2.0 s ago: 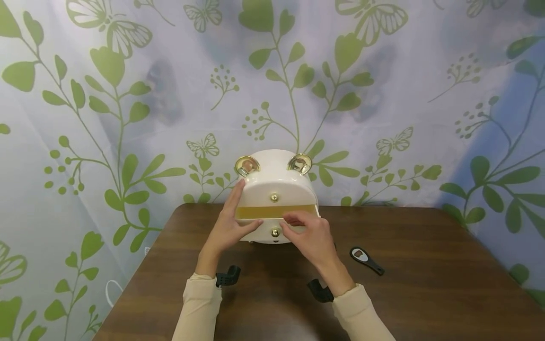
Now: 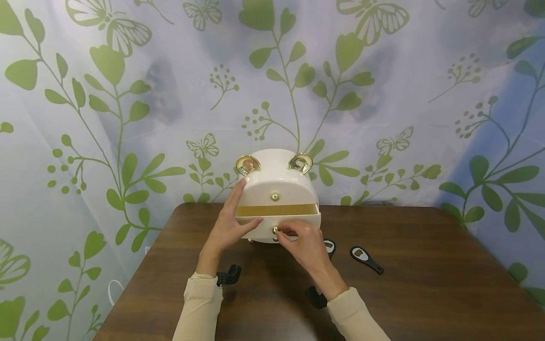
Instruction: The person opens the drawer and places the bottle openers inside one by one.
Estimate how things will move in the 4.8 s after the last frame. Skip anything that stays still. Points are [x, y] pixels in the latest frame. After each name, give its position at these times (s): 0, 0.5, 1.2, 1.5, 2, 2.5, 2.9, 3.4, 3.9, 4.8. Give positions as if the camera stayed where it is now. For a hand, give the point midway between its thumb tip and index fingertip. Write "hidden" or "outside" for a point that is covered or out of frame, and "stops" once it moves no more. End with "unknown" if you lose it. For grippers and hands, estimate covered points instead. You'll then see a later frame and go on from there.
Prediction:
right hand: [281, 232] [281, 229] [280, 224] [280, 222] [280, 220] [280, 221] [277, 234] [279, 236] stops

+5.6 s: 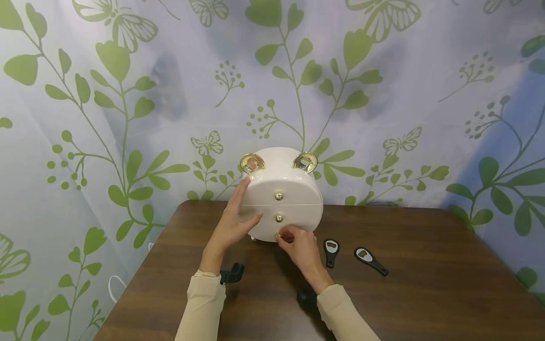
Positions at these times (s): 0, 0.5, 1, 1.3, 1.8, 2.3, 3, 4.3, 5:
white rounded bottom drawer with gold knob: [278, 234] [278, 234] [278, 234] [278, 234] [277, 235] [278, 235] [278, 237] [280, 243] [280, 245]
right hand: [282, 238] [281, 238] [280, 238] [280, 238] [281, 238] [281, 239] [281, 241] [281, 254] [284, 255]

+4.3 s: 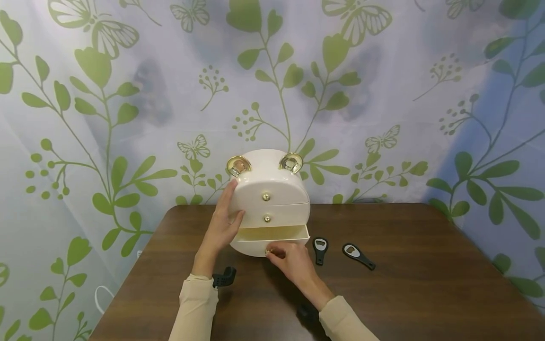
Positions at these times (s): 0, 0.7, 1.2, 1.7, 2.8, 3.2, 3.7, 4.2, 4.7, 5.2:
right hand: [270, 254] [273, 254] [285, 243] [298, 233] [335, 223] [344, 226] [348, 231] [348, 239] [349, 242] [348, 244]

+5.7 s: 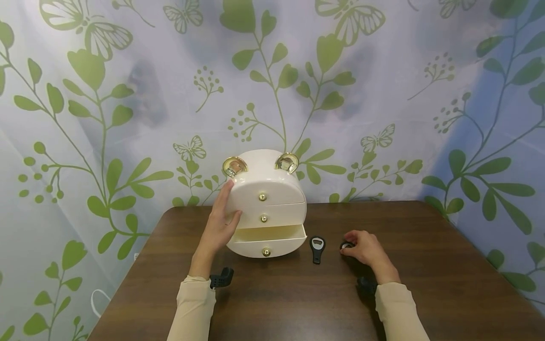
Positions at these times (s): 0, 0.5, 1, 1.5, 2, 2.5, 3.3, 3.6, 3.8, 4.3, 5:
black and silver bottle opener: [350, 247] [350, 246] [348, 243] [346, 236] [341, 228] [331, 226] [316, 231] [310, 232] [306, 232] [299, 234] [292, 234]
right hand: [348, 245] [348, 244] [345, 241] [343, 234] [338, 225] [327, 223] [311, 228] [306, 230] [301, 231] [294, 232] [288, 234]

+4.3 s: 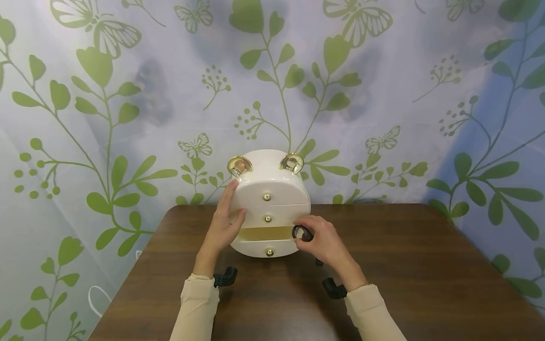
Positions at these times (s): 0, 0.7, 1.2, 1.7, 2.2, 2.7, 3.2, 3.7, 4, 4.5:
black and silver bottle opener: [303, 234] [297, 234] [289, 233] [283, 231] [279, 227] [278, 227] [278, 227] [272, 232] [265, 237] [265, 237]
right hand: [298, 232] [292, 234] [284, 234] [278, 231] [274, 227] [274, 228] [273, 228] [275, 227] [277, 227] [287, 224]

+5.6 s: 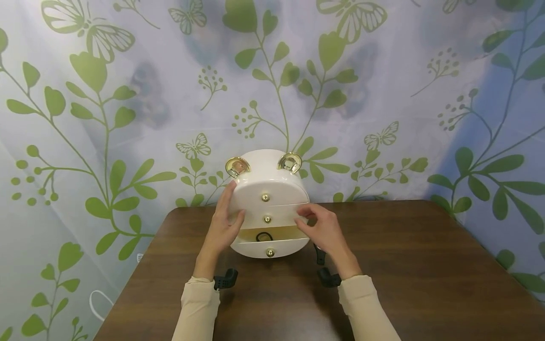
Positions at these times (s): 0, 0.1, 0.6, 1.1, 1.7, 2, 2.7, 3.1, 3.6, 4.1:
right hand: [301, 218] [303, 218] [312, 219] [316, 221] [320, 226] [321, 228] [322, 232] [324, 237] stops

